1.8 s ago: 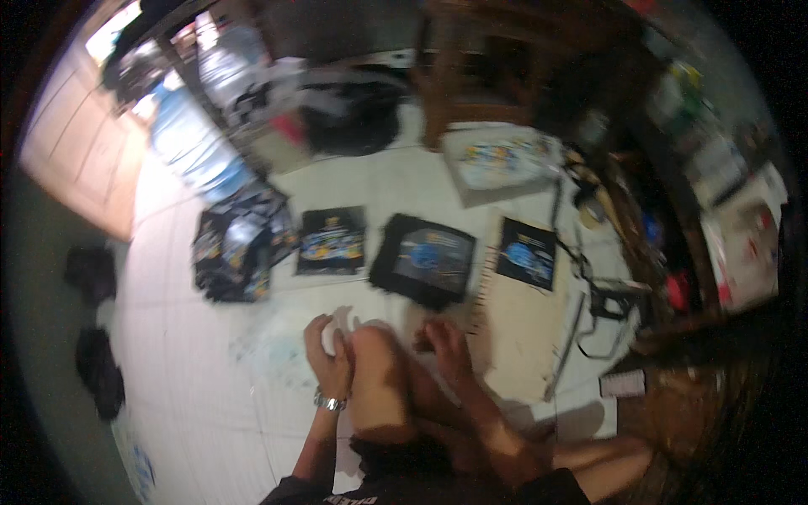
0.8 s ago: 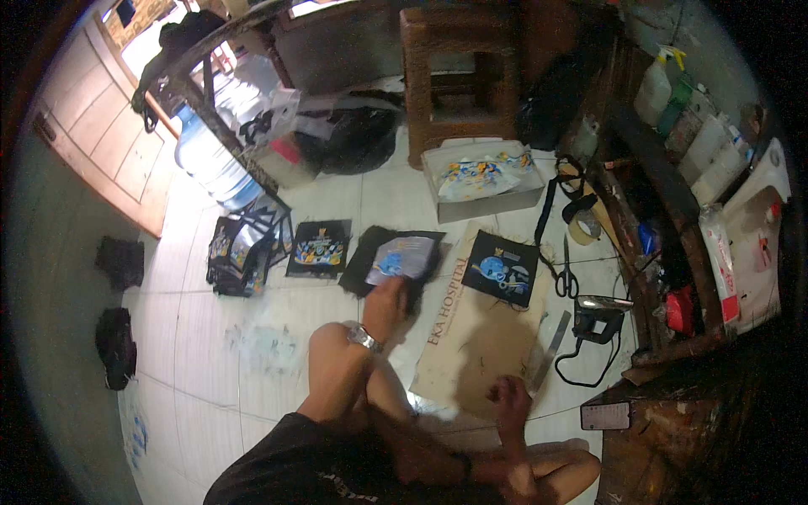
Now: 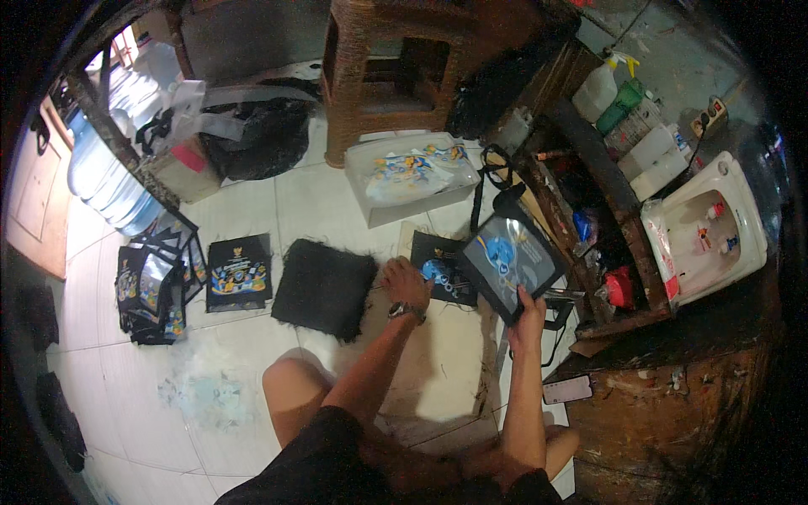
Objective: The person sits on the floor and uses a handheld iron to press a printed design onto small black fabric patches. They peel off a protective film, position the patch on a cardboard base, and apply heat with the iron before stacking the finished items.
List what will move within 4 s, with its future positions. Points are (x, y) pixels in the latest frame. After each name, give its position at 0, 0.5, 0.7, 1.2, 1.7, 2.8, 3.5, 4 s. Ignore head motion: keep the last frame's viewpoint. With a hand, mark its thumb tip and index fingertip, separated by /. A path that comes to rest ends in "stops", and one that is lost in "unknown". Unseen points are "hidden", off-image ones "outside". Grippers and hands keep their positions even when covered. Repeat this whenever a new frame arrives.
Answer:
black patch with film-covered blue print: (511, 259) (492, 229) (435, 266) hidden hidden hidden hidden hidden
black patch with blue printed design: (444, 269) (416, 253) (359, 232) (425, 260) (445, 274) stops
plain black fabric patch: hidden hidden hidden hidden hidden (342, 284) (449, 369) (438, 356)
left hand: (421, 278)/(397, 260) (379, 272)/(376, 262) (322, 253)/(319, 247) (402, 270)/(397, 253) (367, 296)/(353, 280) (348, 328)/(347, 323) (415, 364)/(418, 350) (395, 349)/(393, 341)
right hand: (518, 283)/(520, 273) (498, 250)/(495, 240) (459, 267)/(463, 257) (494, 379)/(498, 373) (494, 380)/(493, 375) (345, 280)/(359, 275) (456, 366)/(455, 353) (444, 352)/(450, 341)

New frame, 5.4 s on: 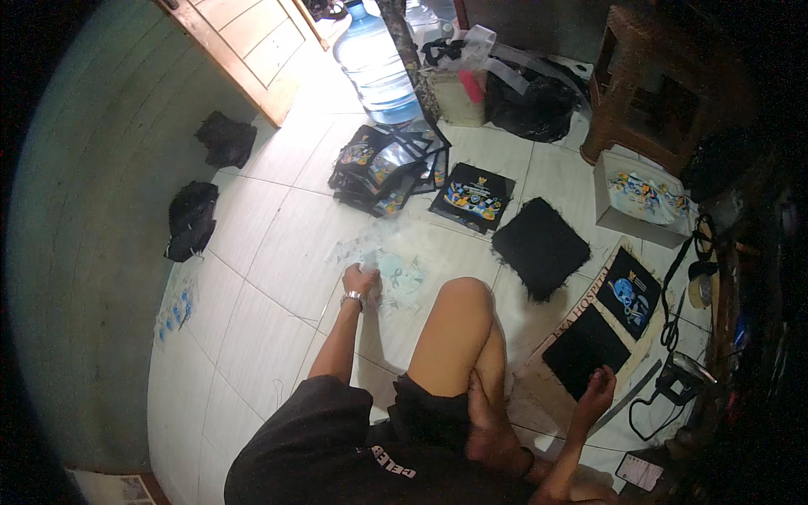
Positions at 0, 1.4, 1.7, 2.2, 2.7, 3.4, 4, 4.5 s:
clear transfer film with blue design: (374, 269) (594, 336) (580, 362) (579, 351) (580, 351) (571, 343) (518, 317) (413, 278)
left hand: (377, 269)/(357, 269) (573, 318)/(576, 303) (566, 319)/(569, 309) (555, 311)/(561, 294) (551, 340)/(569, 317) (544, 336)/(562, 314) (369, 259)/(342, 242) (392, 260)/(364, 241)
right hand: (599, 373)/(603, 368) (596, 367)/(603, 366) (604, 367)/(615, 361) (590, 384)/(613, 380) (589, 387)/(606, 383) (585, 380)/(597, 376) (550, 347)/(554, 338) (429, 275)/(452, 255)

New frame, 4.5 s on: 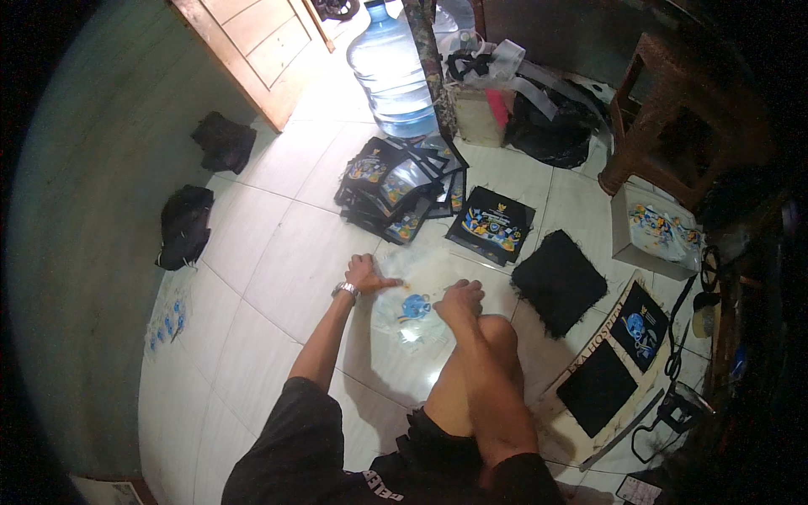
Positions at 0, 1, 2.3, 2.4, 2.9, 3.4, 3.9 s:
clear transfer film with blue design: (420, 307) (412, 327) hidden hidden hidden hidden hidden
clear transfer film with blue design: hidden hidden (381, 307) (369, 297) (462, 328) (589, 384) (585, 382)
stack of clear printed transfer films: (408, 288) (410, 279) (426, 297) stops
left hand: (399, 287)/(368, 264) (410, 307)/(378, 265) (348, 304)/(345, 302) (340, 303)/(341, 300) (430, 344)/(417, 327) (558, 354)/(562, 343) (559, 375)/(579, 353)
right hand: (437, 304)/(462, 283) (424, 303)/(425, 294) (410, 398)/(412, 393) (408, 397)/(411, 392) (478, 358)/(477, 348) (601, 401)/(612, 397) (594, 398)/(612, 390)

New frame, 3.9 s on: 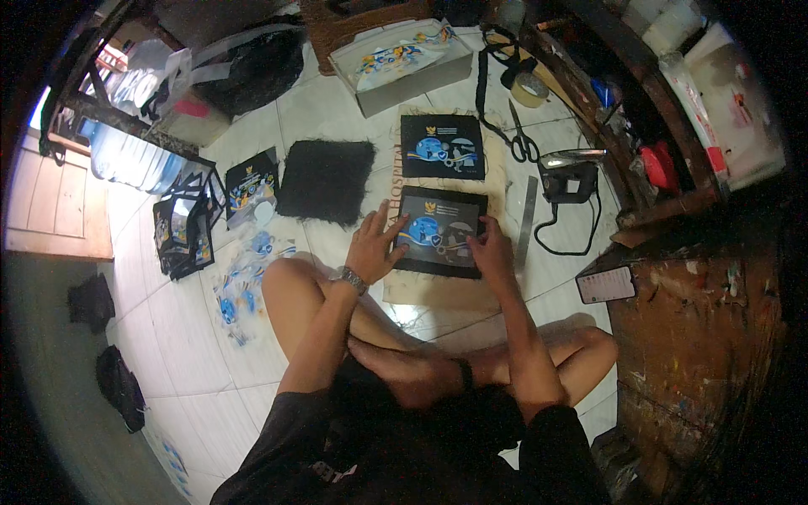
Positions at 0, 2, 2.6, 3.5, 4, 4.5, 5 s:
left hand: (405, 247)/(405, 215) (400, 263)/(405, 225) (402, 264)/(404, 222) (399, 254)/(398, 218) stops
right hand: (467, 238)/(481, 218) (482, 244)/(492, 225) (482, 240)/(492, 221) (472, 239)/(485, 219) (474, 239)/(486, 220) (556, 214)/(571, 214) (564, 187)/(573, 189)

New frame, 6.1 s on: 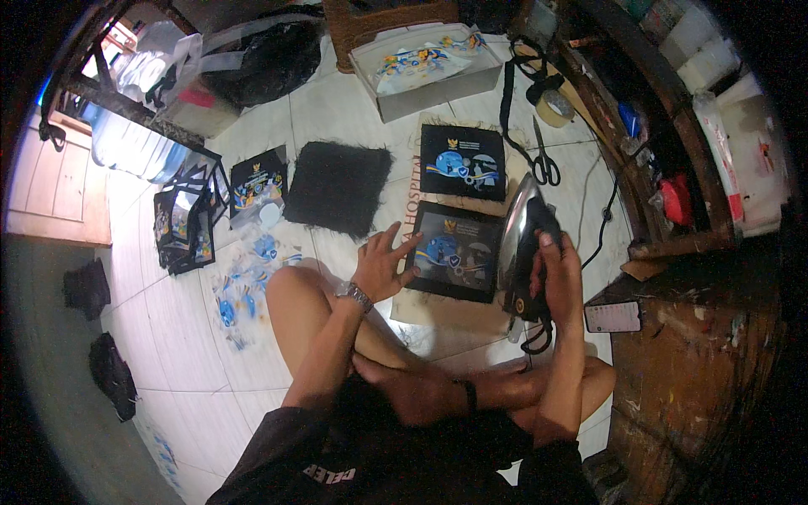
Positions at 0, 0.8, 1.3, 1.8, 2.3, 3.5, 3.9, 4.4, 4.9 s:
black and silver electric iron: (526, 246) (464, 251) (456, 251) (441, 252) (432, 247) (434, 301) (460, 257) (462, 242) (482, 239)
left hand: (416, 270)/(419, 235) (416, 276)/(422, 238) (415, 269)/(420, 234) (387, 235)/(378, 205) (382, 232)/(379, 212) (383, 233)/(378, 218) (433, 279)/(436, 240) (418, 275)/(426, 243) (421, 278)/(427, 242)
right hand: (544, 235)/(538, 240) (465, 235)/(475, 241) (464, 234)/(479, 244) (455, 239)/(466, 260) (449, 233)/(463, 252) (446, 293)/(468, 291) (467, 248)/(485, 257) (459, 251)/(476, 261) (489, 235)/(514, 235)

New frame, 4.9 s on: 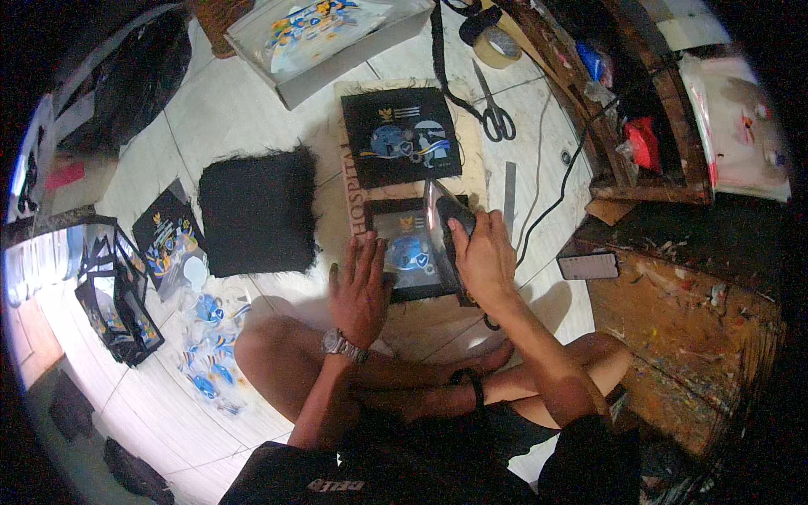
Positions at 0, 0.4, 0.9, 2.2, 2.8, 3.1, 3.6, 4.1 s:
black and silver electric iron: (451, 237) (451, 238) (461, 238) (478, 253) (473, 242) (472, 242) (474, 239) (477, 256)
left hand: (385, 282)/(380, 242) (385, 282)/(380, 242) (387, 284)/(382, 242) (388, 278)/(385, 239) (398, 277)/(396, 245) (397, 275)/(395, 242) (391, 275)/(391, 244) (400, 265)/(397, 238)
right hand: (453, 223)/(478, 212) (462, 221)/(486, 224) (470, 217)/(494, 214) (488, 232)/(492, 244) (486, 217)/(491, 222) (488, 217)/(493, 224) (484, 216)/(494, 219) (488, 228)/(499, 231)

